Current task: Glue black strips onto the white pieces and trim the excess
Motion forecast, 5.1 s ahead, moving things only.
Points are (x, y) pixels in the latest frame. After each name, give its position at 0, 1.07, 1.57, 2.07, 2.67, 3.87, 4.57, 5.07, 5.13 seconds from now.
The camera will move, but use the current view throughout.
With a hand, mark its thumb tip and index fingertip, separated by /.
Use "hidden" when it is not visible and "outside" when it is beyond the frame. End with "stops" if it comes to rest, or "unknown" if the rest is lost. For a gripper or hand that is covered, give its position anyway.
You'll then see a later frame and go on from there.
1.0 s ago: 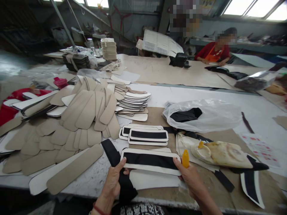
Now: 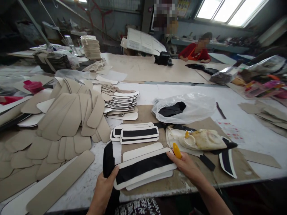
yellow-handled glue brush: (177, 152) (182, 144) (179, 146) (175, 139) (160, 134) (148, 132) stops
bunch of black strips: (109, 167) (116, 164) (119, 159) (121, 154) (118, 135) (116, 139) (143, 143) (124, 142) (124, 142)
white piece with black strip: (144, 168) (149, 162) (147, 158) (147, 151) (140, 133) (138, 134) stops
left hand: (118, 166)/(117, 163) (131, 171)/(128, 182) unknown
right hand: (167, 153)/(174, 161) (174, 145)/(175, 151) (169, 149)/(172, 153) (167, 140)/(170, 147) (160, 132)/(160, 133) (150, 133)/(151, 134) stops

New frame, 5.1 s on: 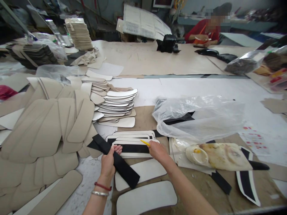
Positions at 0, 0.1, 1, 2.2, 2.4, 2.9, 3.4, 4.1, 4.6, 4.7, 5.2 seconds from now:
bunch of black strips: (117, 160) (115, 160) (109, 165) (112, 159) (110, 156) (108, 157) (109, 152) (111, 151) (110, 149) (111, 149) (112, 146)

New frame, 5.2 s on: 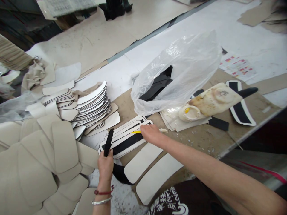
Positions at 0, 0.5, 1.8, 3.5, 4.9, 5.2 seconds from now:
yellow-handled glue brush: (137, 132) (137, 132) (138, 133) (145, 125) (219, 110) (200, 116)
bunch of black strips: (108, 152) (108, 154) (108, 174) hidden hidden hidden
left hand: (112, 150)/(111, 150) (111, 150)/(110, 149) (105, 155)/(109, 157) unknown
right hand: (145, 131)/(143, 131) (145, 131)/(143, 131) (145, 133)/(143, 131) (151, 126)/(150, 125) (217, 113)/(208, 110) (209, 119)/(202, 120)

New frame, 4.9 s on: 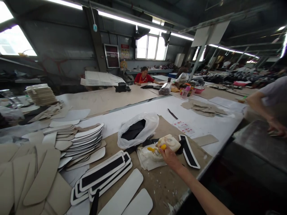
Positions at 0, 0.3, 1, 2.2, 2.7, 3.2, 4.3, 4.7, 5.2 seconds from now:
yellow-handled glue brush: (162, 148) (155, 150) (144, 186) (137, 189) (114, 197) outside (97, 214) (104, 211) (97, 214)
white rounded piece: (122, 194) (122, 194) (122, 194) (114, 205) stops
right hand: (161, 148)/(159, 148) (158, 153)/(157, 154) (142, 183)/(142, 183) (134, 190)/(132, 186) (108, 201)/(107, 203) outside unknown

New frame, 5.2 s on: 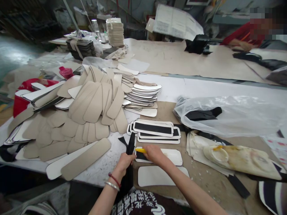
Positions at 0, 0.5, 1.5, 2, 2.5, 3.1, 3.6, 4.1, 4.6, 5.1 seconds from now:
yellow-handled glue brush: (141, 150) (153, 154) (173, 148) (176, 148) (176, 147) (183, 149) (184, 129) (186, 144) (199, 159) (277, 170)
bunch of black strips: (130, 156) (131, 154) (134, 150) (135, 149) (134, 150) (133, 151) (128, 133) (119, 142) (137, 159) (137, 157)
white rounded piece: (161, 156) (158, 155) (158, 155) (157, 155) (157, 154) (158, 155) (155, 134) (149, 129) stops
white rounded piece: (161, 176) (161, 176) (161, 176) (161, 176) (161, 176) (161, 176) (161, 176) (161, 176) (163, 164) (159, 162)
single black strip: (146, 157) (153, 158) (156, 155) (156, 154) (155, 154) (158, 155) (155, 134) (149, 129) stops
left hand: (137, 155)/(135, 158) (137, 153)/(137, 155) (140, 151)/(137, 161) (141, 152)/(138, 160) (140, 152)/(137, 160) (139, 152)/(136, 159) (136, 132)/(131, 139) (127, 143)/(124, 147) (143, 165)/(140, 168) (142, 160)/(137, 169)
right hand: (145, 152)/(144, 152) (158, 159)/(159, 156) (175, 153)/(174, 151) (175, 152)/(178, 153) (174, 152)/(178, 153) (179, 153)/(182, 156) (179, 132)/(180, 136) (186, 146)/(185, 148) (196, 161)/(194, 162) (264, 163)/(250, 161)

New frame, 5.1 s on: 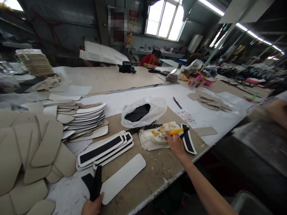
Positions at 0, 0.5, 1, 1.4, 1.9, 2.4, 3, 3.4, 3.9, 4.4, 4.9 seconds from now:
yellow-handled glue brush: (173, 132) (165, 133) (146, 161) (119, 178) (141, 158) (136, 168) (132, 169) (142, 161) (136, 169) (89, 194) (104, 188)
bunch of black strips: (95, 192) (92, 195) (89, 202) (88, 204) (89, 202) (91, 202) (90, 202) (90, 202) (78, 206) outside outside
white rounded piece: (123, 178) (122, 177) (119, 176) (119, 177) (117, 178) (119, 176) (119, 177) (119, 177) (115, 180) (113, 184) (113, 184)
left hand: (103, 191)/(98, 209) (100, 191)/(97, 211) (98, 196)/(97, 211) (96, 200)/(97, 212) (97, 198)/(98, 212) (98, 198)/(99, 211) (99, 197)/(98, 212) (98, 197)/(99, 211) (87, 204)/(88, 204) outside (90, 213)/outside
right hand: (166, 132)/(166, 133) (161, 133)/(163, 136) (143, 159)/(143, 161) (112, 179)/(115, 182) (135, 159)/(136, 158) (132, 168)/(132, 165) (126, 171)/(126, 170) (137, 162)/(136, 159) (128, 172)/(128, 171) (76, 211)/(83, 209) (91, 200)/(99, 201)

